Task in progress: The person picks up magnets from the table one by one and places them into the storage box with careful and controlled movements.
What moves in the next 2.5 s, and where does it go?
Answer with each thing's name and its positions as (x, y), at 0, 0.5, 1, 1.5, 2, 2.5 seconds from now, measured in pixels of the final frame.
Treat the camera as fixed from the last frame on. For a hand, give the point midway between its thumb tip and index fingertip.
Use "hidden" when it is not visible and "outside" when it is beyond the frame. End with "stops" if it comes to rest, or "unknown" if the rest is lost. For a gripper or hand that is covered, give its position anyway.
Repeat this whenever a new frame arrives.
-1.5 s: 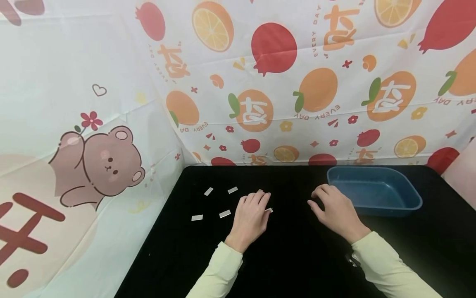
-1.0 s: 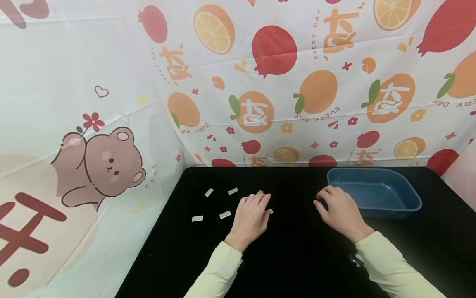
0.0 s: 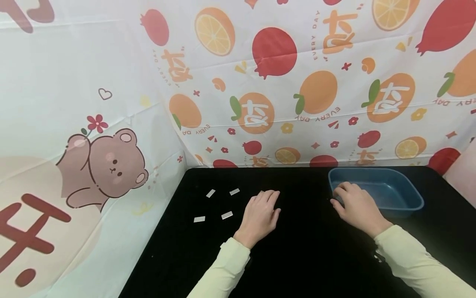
left hand: (267, 201) (279, 201) (289, 203) (289, 206) (293, 207) (298, 207)
right hand: (321, 200) (337, 198) (349, 195) (363, 189) (373, 181) (389, 176)

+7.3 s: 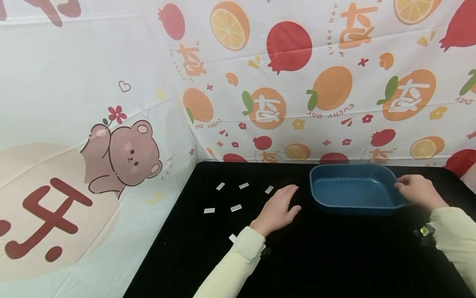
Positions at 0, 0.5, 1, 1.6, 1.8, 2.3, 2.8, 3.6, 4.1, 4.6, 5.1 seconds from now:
blue plastic storage box: (357, 189) (343, 190) (331, 190) (326, 195) stops
left hand: (287, 197) (268, 200) (256, 202) (248, 201) (249, 200) (249, 197) (251, 194) (250, 190) (254, 188) (255, 192) (255, 192)
right hand: (387, 185) (370, 186) (358, 187) (350, 192) stops

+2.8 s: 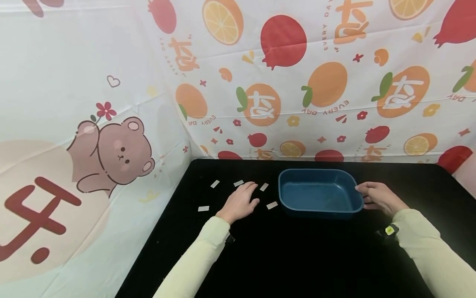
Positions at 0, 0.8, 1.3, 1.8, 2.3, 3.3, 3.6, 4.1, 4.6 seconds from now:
small silver rectangular magnet: (264, 187) (264, 187) (264, 187) (264, 187) (264, 187) (266, 185) (266, 184) (262, 182) (256, 176)
left hand: (246, 192) (245, 188) (249, 186) (250, 190) (250, 190) (251, 190) (252, 189) (247, 185) (241, 179)

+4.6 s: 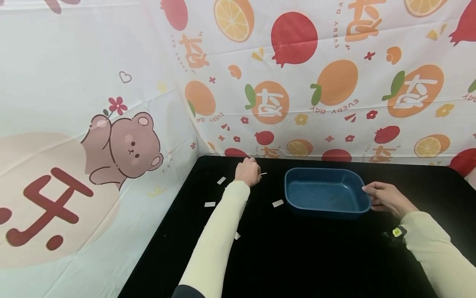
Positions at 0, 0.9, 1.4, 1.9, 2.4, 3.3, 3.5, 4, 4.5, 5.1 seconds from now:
small silver rectangular magnet: (263, 174) (265, 168) (272, 167) (280, 168) (286, 170) (302, 173) (305, 174) (306, 176) hidden hidden
left hand: (247, 176) (249, 170) (257, 167) (265, 168) (271, 169) (288, 172) (290, 174) stops

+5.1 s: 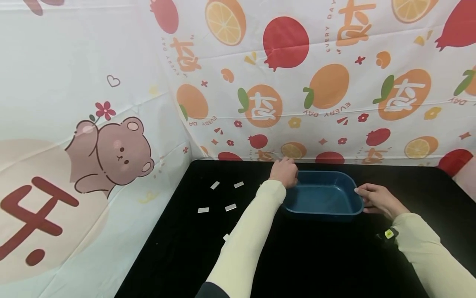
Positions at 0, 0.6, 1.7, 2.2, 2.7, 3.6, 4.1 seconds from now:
left hand: (285, 181) (285, 181) (284, 181) (285, 180) (280, 178) (259, 173) (244, 174)

